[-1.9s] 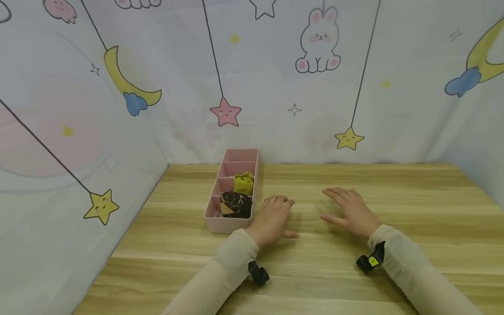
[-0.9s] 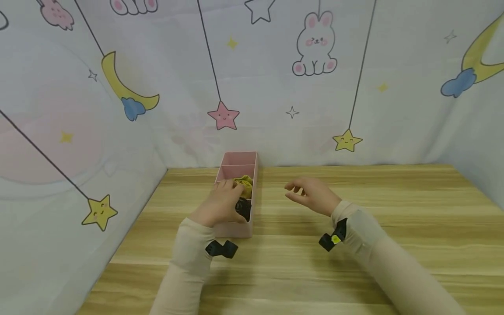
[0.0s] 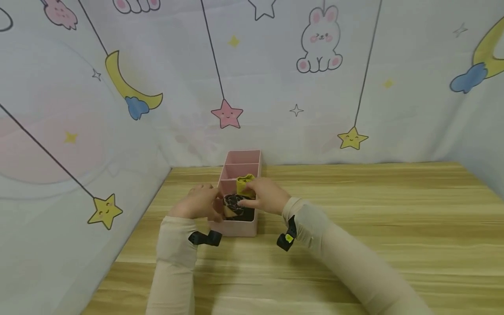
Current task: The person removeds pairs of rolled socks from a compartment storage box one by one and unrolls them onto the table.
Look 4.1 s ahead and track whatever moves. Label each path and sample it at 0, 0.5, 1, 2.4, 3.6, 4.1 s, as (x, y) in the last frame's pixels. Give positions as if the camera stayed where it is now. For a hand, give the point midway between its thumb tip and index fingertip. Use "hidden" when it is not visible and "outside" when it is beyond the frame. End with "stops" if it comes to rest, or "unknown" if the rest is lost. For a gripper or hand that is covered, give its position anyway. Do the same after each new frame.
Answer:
brown argyle sock: (237, 206) (232, 200) (234, 197) (263, 190) (290, 214) (298, 213)
brown argyle sock: (239, 209) (233, 202) (234, 199) (262, 194) (290, 218) (298, 217)
left hand: (220, 209) (219, 209) (218, 208) (232, 196) (277, 217) (282, 217)
right hand: (237, 199) (227, 204) (228, 201) (257, 181) (285, 202) (292, 199)

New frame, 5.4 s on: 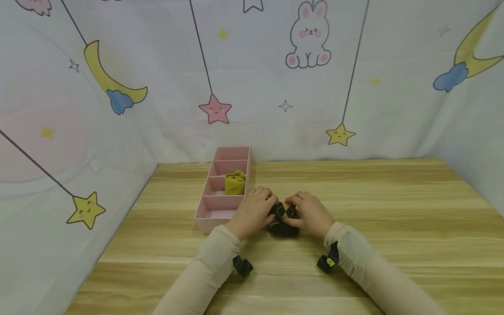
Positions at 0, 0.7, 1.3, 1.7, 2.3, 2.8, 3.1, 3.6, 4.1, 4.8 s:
brown argyle sock: (283, 215) (280, 209) (280, 209) (280, 210) (280, 209) (280, 208) stops
brown argyle sock: (283, 220) (281, 214) (280, 212) (280, 211) (280, 211) (280, 210) stops
left hand: (272, 208) (272, 226) (272, 229) (272, 228) (273, 229) (273, 231) stops
right hand: (279, 210) (278, 204) (276, 194) (274, 193) (275, 192) (277, 191) (278, 186) (278, 179) stops

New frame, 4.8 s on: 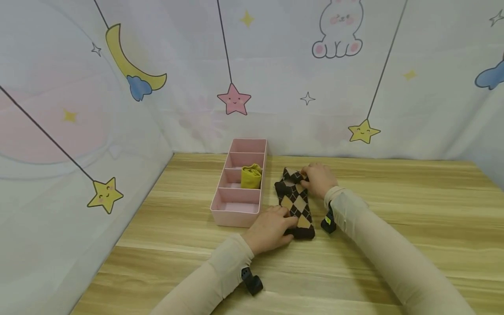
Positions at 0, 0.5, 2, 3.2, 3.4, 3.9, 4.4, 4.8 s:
right hand: (296, 177) (297, 171) (298, 169) (300, 158) (300, 160) (302, 158) (308, 159) (306, 162)

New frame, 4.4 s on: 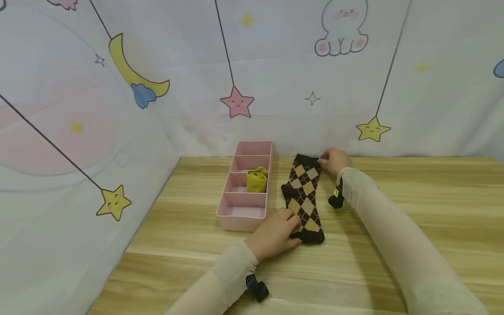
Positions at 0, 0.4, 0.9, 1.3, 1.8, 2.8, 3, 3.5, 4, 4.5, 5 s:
brown argyle sock: (303, 196) (303, 196) (303, 195) (304, 192) (309, 189) (332, 193) (333, 196) (333, 202) (333, 203) (337, 184) (337, 184)
left hand: (294, 233) (294, 232) (295, 228) (296, 227) (300, 224) (325, 229) (327, 232) (327, 240) (327, 241) (321, 233) (300, 213)
right hand: (314, 159) (313, 162) (310, 161) (311, 157) (317, 153) (336, 155) (338, 157) (337, 161) (337, 165) (339, 160) (329, 154)

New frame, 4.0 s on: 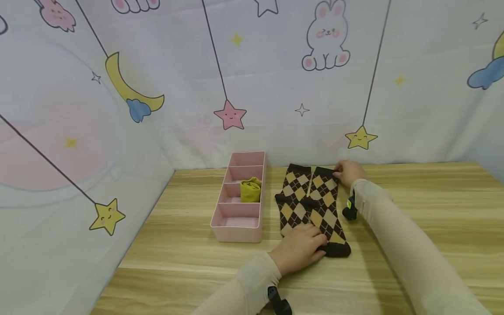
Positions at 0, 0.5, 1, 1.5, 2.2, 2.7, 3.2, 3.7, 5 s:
brown argyle sock: (324, 209) (332, 230) stops
rolled yellow socks: (250, 191) (250, 191) (250, 191) (250, 191) (250, 191) (250, 191) (249, 193) (249, 191) (259, 179)
left hand: (320, 247) (314, 239) (292, 219) (264, 211) (233, 212) (225, 214) (226, 214) (226, 214) (236, 205)
right hand: (328, 172) (330, 167) (320, 162) (293, 165) (258, 177) (245, 187) (244, 190) (244, 186) (257, 172)

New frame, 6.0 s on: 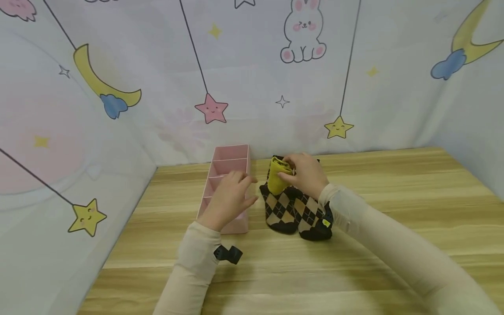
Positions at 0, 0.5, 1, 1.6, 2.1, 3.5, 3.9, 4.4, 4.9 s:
rolled yellow socks: (278, 176) (298, 181) (313, 188) (327, 199) (331, 202) (343, 209) stops
left hand: (253, 189) (262, 193) (271, 197) (284, 201) (298, 206) (327, 205) (325, 203) (318, 205) (325, 218)
right hand: (276, 169) (295, 173) (310, 180) (325, 189) (333, 192) (341, 199) (336, 206) (334, 203) (335, 201)

